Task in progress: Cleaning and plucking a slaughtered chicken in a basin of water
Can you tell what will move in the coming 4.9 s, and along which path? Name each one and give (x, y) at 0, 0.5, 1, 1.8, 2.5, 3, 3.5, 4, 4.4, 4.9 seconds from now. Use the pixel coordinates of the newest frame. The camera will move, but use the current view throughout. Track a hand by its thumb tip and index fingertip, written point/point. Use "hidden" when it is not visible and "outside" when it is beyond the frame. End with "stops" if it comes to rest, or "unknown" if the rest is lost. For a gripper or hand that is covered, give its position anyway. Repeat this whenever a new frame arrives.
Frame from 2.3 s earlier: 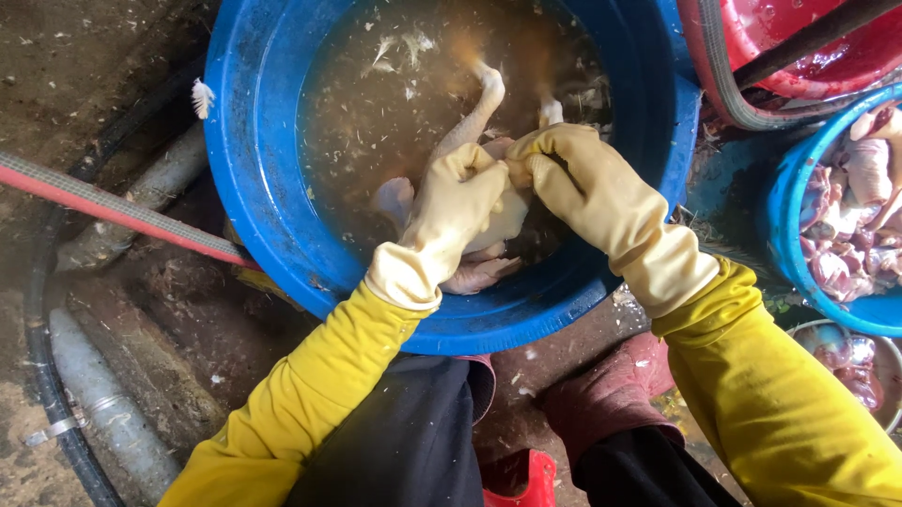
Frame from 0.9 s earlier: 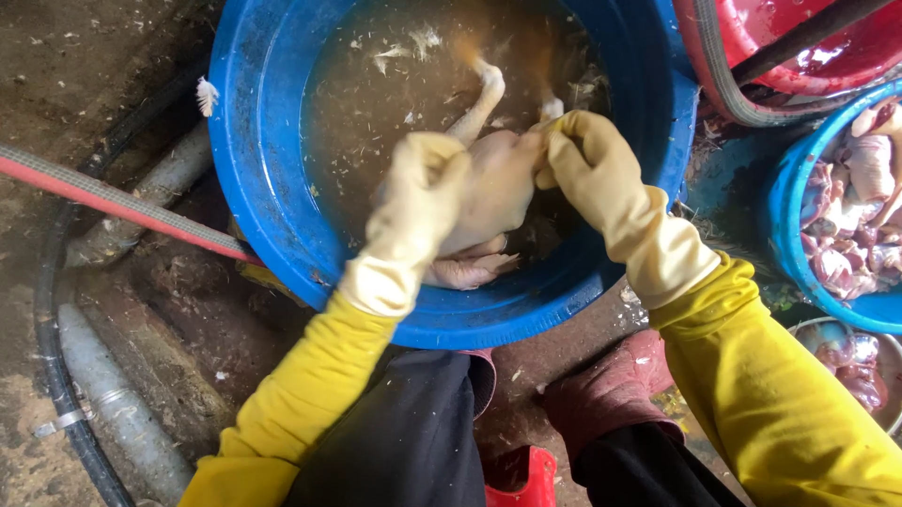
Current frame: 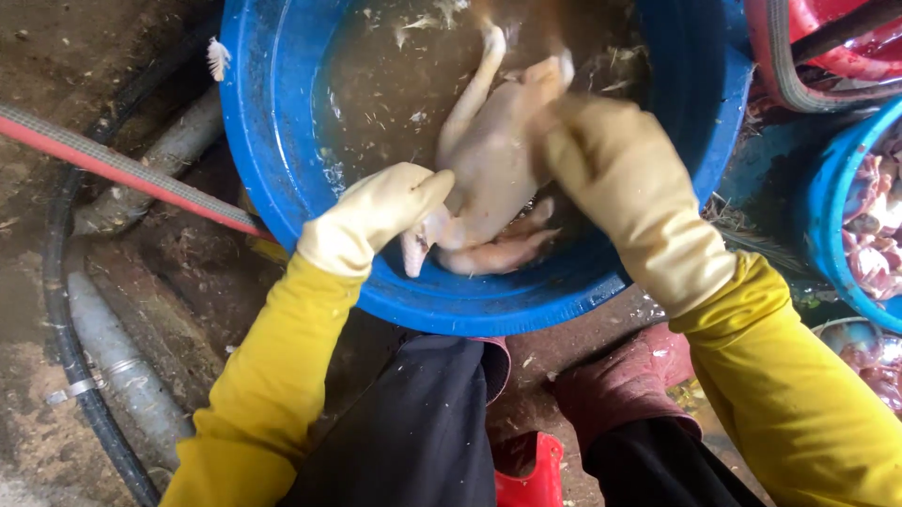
plucked whole chicken: (493, 162) (523, 139) (521, 129) (512, 138) (513, 130) (523, 125) (531, 125) (542, 114) stops
left hand: (443, 181)/(439, 240) (494, 161)/(480, 220) (474, 146)/(459, 200) (483, 176)/(459, 203) (490, 192)/(481, 216) (452, 220)/(494, 184) (477, 143)/(443, 124) (483, 135)/(497, 96) (503, 166)/(500, 132) (517, 170)/(506, 143)
right hand: (549, 134)/(543, 134) (507, 199)/(510, 204) (506, 182)/(529, 199) (539, 166)/(554, 175) (520, 189)/(531, 175) (542, 172)/(543, 165) (519, 194)/(531, 89) (503, 217)/(516, 117) (528, 178)/(500, 171) (536, 179)/(540, 175)

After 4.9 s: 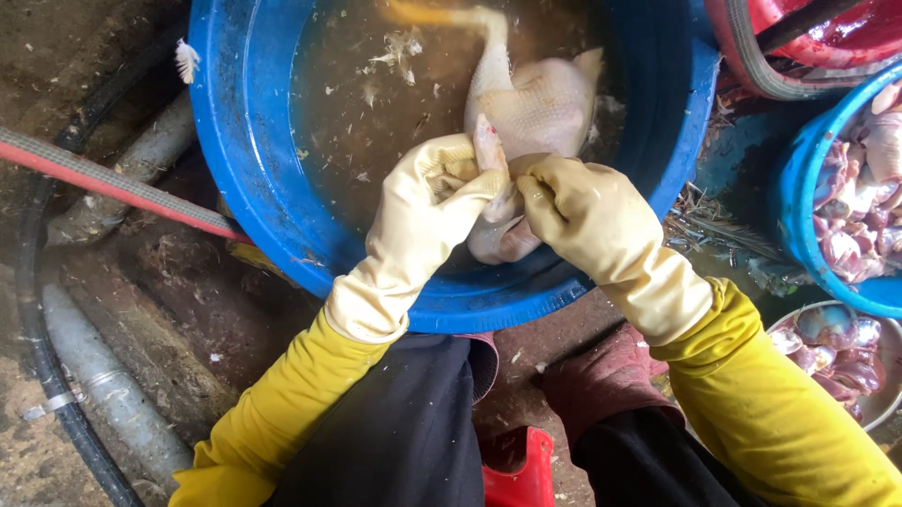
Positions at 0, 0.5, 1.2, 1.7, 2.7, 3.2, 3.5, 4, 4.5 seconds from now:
plucked whole chicken: (527, 124) (531, 122) (525, 128) (522, 128) (525, 127) (523, 128) (524, 127) (521, 130) (512, 144)
left hand: (501, 175)/(490, 148) (520, 177)/(496, 153) (485, 169)/(472, 152) (496, 176)/(479, 155) (485, 172)/(475, 157) (497, 175)/(482, 155) (496, 177)/(479, 158) (470, 169)/(457, 146) (379, 150)/(360, 133)
right hand: (522, 183)/(525, 178) (544, 167)/(541, 173) (511, 192)/(507, 183) (518, 190)/(516, 191) (519, 195)/(518, 195) (531, 192)/(532, 191) (540, 181)/(545, 185) (563, 147)/(556, 156) (594, 118)/(587, 118)

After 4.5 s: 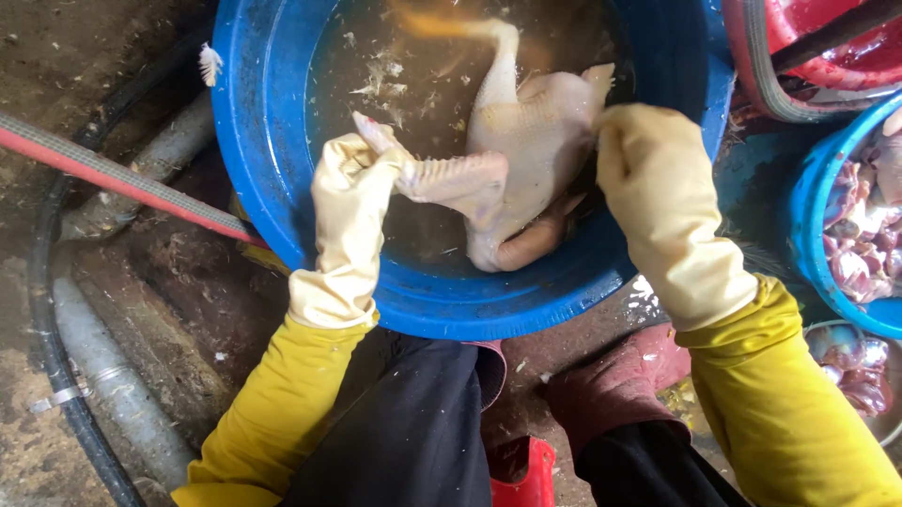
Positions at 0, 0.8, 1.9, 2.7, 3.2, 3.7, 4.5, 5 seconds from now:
plucked whole chicken: (527, 149) (473, 134) (472, 142) (503, 131) (478, 153) (481, 159) (533, 130) (555, 96)
left hand: (398, 151)/(380, 133) (474, 205)/(481, 129) (519, 243)/(512, 213) (520, 221)/(511, 228) (397, 162)/(267, 88) (326, 65)/(390, 80) (484, 44)/(507, 40) (520, 138)/(528, 143)
right hand: (608, 126)/(601, 126) (566, 190)/(521, 127) (548, 177)/(539, 170) (570, 171)/(564, 180) (552, 237)/(572, 222) (501, 240)/(488, 253) (587, 167)/(570, 179) (525, 188)/(534, 201)

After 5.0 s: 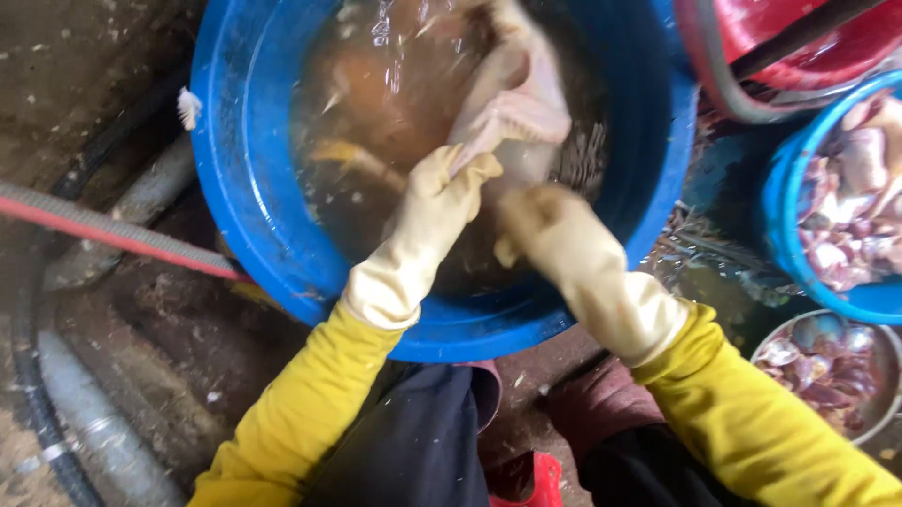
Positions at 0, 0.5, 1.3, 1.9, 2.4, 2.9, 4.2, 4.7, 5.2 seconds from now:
plucked whole chicken: (514, 120) (503, 129) (502, 139) (498, 148) (514, 166) (503, 171) (494, 178) (494, 183) (491, 185)
left hand: (484, 162)/(492, 166) (523, 206)/(556, 175) (522, 162)/(534, 151) (535, 170)/(532, 177) (532, 188)/(544, 198) (519, 208)/(528, 217) (536, 198)/(535, 218) (511, 241)/(508, 239) (532, 239)/(540, 241)
right hand: (493, 208)/(505, 218) (600, 204)/(576, 196) (612, 205)/(585, 175) (585, 259)/(564, 228) (591, 279)/(556, 283) (600, 290)/(576, 285) (601, 292)/(575, 299) (599, 291)/(576, 297) (600, 291)/(583, 298)

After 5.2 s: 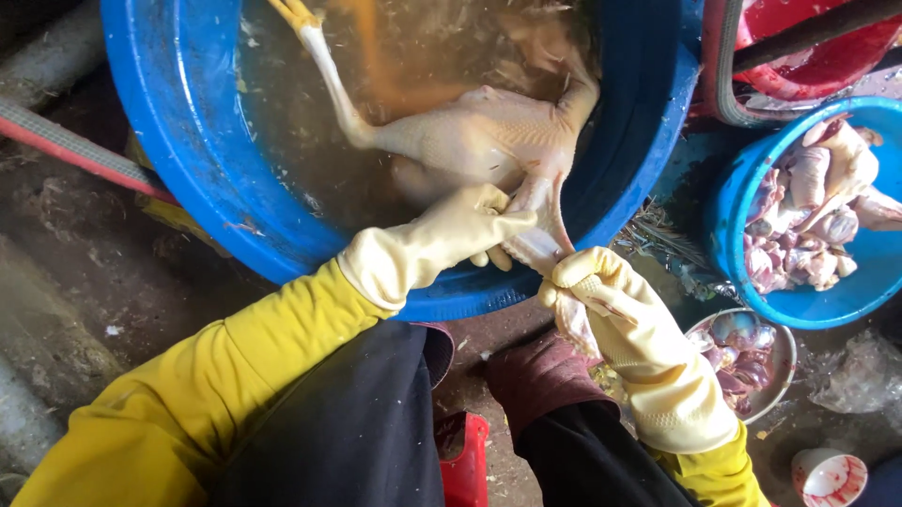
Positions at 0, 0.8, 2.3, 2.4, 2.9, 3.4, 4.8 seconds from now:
left hand: (521, 210)/(524, 212) (541, 208)/(517, 216) (559, 242)/(553, 243) (564, 255)/(563, 237) (554, 214)/(552, 224) (538, 208)/(554, 176) (585, 241)/(614, 200)
right hand: (582, 279)/(562, 283) (571, 298)/(611, 225) (583, 305)/(597, 223) (586, 306)/(597, 222) (573, 313)/(596, 219) (572, 297)/(581, 236) (605, 263)/(598, 265)

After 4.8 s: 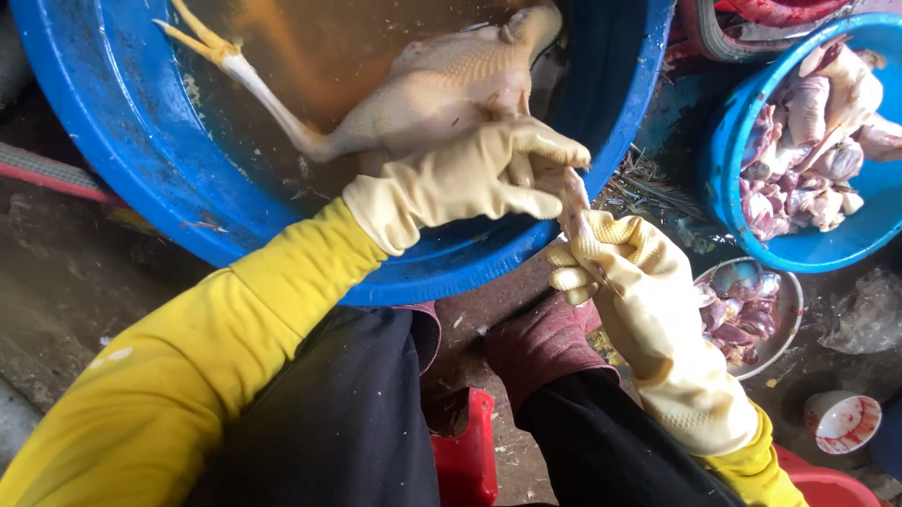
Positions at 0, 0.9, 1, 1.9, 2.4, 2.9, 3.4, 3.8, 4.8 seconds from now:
plucked whole chicken: (444, 99) (440, 100) (443, 100) (448, 82) (443, 96) (452, 112) (434, 99) (409, 100) (439, 68)
left hand: (558, 207)/(585, 160) (567, 181)/(564, 203) (556, 168)/(562, 183) (511, 158)/(500, 139) (368, 23)/(338, 15) (410, 206)/(383, 83) (314, 130)/(334, 64) (301, 136)/(349, 25) (461, 100)/(464, 74)
right hand: (580, 229)/(575, 231) (571, 225)/(566, 228) (576, 225)/(567, 232) (569, 235)/(581, 245) (533, 175)/(556, 127) (538, 123)/(542, 106) (498, 124)/(522, 118) (516, 122)/(513, 62) (512, 138)/(526, 120)

